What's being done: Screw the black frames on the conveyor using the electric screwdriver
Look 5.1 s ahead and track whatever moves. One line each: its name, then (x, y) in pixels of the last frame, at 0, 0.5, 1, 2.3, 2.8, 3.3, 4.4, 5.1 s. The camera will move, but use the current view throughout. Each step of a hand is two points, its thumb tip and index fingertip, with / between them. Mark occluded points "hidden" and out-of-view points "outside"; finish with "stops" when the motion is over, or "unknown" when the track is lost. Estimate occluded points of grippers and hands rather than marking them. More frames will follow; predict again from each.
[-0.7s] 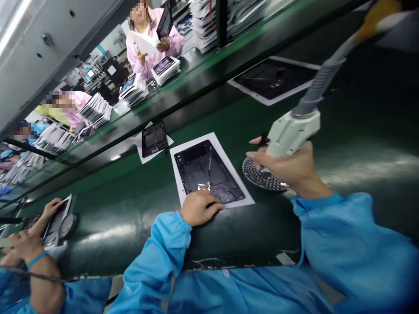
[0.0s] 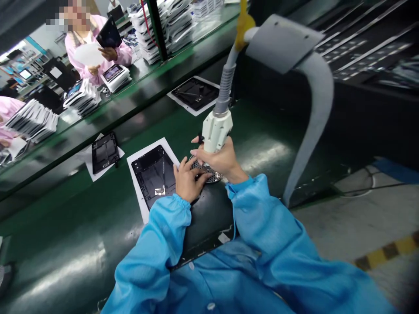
white electric screwdriver: (216, 133) (212, 133) (211, 133) (215, 134) (193, 142) (164, 153) (167, 168) (216, 135)
black tablet frame: (156, 177) (156, 177) (156, 177) (156, 177) (156, 177) (155, 182) (147, 170) (153, 170)
small circuit board with ribbon cable: (160, 191) (161, 185) (159, 187) (171, 200) (174, 207) (168, 200) hidden (168, 188)
left hand: (208, 174)/(206, 174) (167, 187)/(164, 182) (162, 188)/(158, 190) (172, 202)/(171, 204) (175, 205)/(173, 204) (169, 206)/(171, 200) (168, 196)/(173, 191) (166, 195)/(167, 187)

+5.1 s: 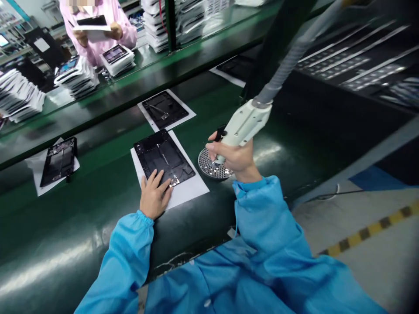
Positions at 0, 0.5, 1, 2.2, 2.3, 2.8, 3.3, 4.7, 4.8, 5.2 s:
white electric screwdriver: (244, 126) (229, 129) (215, 130) (179, 156) (180, 158) (181, 161) (182, 162) (183, 160) (182, 160) (195, 151)
right hand: (205, 145)/(212, 140) (200, 143)/(204, 138) (192, 144)/(194, 139) (158, 173)/(160, 166) (158, 175)/(161, 168) (159, 178)/(161, 170) (160, 178)/(162, 170) (159, 177)/(162, 169) (159, 179)/(162, 170) (166, 169)/(167, 160)

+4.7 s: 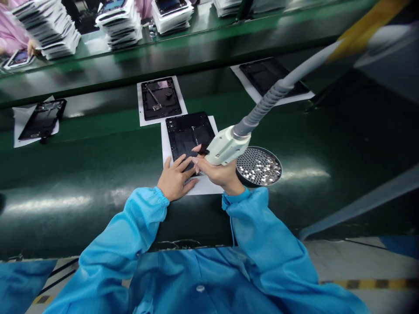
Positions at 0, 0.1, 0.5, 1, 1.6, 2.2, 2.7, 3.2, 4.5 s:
white electric screwdriver: (227, 147) (226, 146) (253, 140) (254, 141) (199, 154) (191, 148) (200, 143) (334, 112) (306, 114)
black tablet frame: (191, 141) (191, 141) (193, 147) (188, 158) (169, 110) (132, 102) stops
black tablet frame: (161, 99) (161, 99) (161, 99) (161, 99) (161, 99) (148, 87) (149, 94) (210, 145) (204, 148)
white backing sheet: (193, 155) (193, 155) (193, 155) (195, 161) (180, 115) (134, 104) stops
white backing sheet: (162, 101) (162, 101) (162, 101) (162, 101) (162, 101) (149, 91) (149, 98) (217, 143) (203, 153)
small circuit board with ribbon cable: (157, 107) (157, 107) (157, 107) (157, 107) hidden hidden hidden (192, 154) (193, 158)
left hand: (197, 180)/(197, 171) (197, 180)/(197, 171) (194, 181)/(195, 172) (166, 172)/(158, 178) (156, 110)/(152, 109) (144, 115)/(146, 109) (138, 117)/(138, 118) (199, 178)/(212, 176) (194, 182)/(202, 182)
right hand: (191, 157)/(195, 149) (190, 158)/(195, 150) (205, 150)/(208, 141) (215, 147)/(217, 138) (196, 161)/(200, 162) (196, 165)/(194, 160) (195, 162)/(195, 156) (278, 127)/(280, 125) (272, 123)/(270, 121)

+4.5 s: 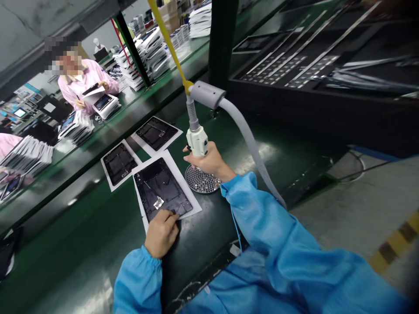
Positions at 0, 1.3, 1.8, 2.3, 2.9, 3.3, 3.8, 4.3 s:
white electric screwdriver: (197, 142) (203, 141) (205, 139) (207, 141) (178, 176) (176, 183) (178, 180) (176, 186)
small circuit board with ribbon cable: (158, 203) (161, 203) (179, 213) (179, 214) (178, 209) (177, 206) (177, 203) (177, 203)
left hand: (173, 221)/(180, 216) (165, 204)/(163, 202) (176, 213)/(177, 212) (177, 218)/(180, 215) (176, 212)/(182, 207) stops
right hand: (184, 157)/(185, 153) (184, 159)/(187, 153) (185, 159)/(187, 154) (185, 160)/(188, 155) (157, 197)/(160, 188) (159, 201)/(161, 194) (160, 199)/(159, 188) (160, 205)/(161, 198)

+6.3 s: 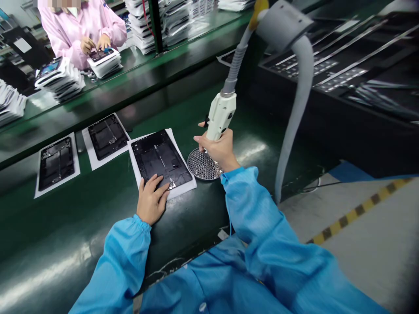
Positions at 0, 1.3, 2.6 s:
white electric screwdriver: (221, 116) (176, 148) (194, 148)
black tablet frame: (161, 162) (155, 164) (159, 175)
small circuit board with ribbon cable: (171, 184) (171, 184) (171, 195)
left hand: (166, 191)/(169, 186) (175, 194)/(163, 175) (164, 199)/(155, 187)
right hand: (195, 137)/(198, 128) (156, 170)/(160, 163) (168, 163)/(178, 172)

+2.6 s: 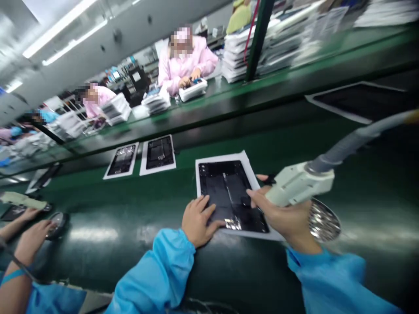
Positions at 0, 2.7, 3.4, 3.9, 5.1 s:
white electric screwdriver: (298, 185) (344, 160) (376, 152) (382, 149) (373, 155)
black tablet frame: (230, 196) (207, 144) stops
black tablet frame: (160, 152) (241, 203) (276, 189) stops
round perforated screw tray: (319, 220) (319, 220) (319, 220) (319, 194) (311, 182)
white backing sheet: (234, 197) (209, 145) stops
white backing sheet: (158, 155) (240, 200) (266, 193) stops
left hand: (224, 223)/(215, 206) (226, 236)/(232, 232) (283, 248)/(293, 208) (319, 216)/(329, 175) (321, 204)/(315, 167)
right hand: (250, 188)/(259, 203) (302, 175)/(306, 176) (345, 161)/(353, 154) (365, 160)/(371, 147) (350, 161)/(360, 153)

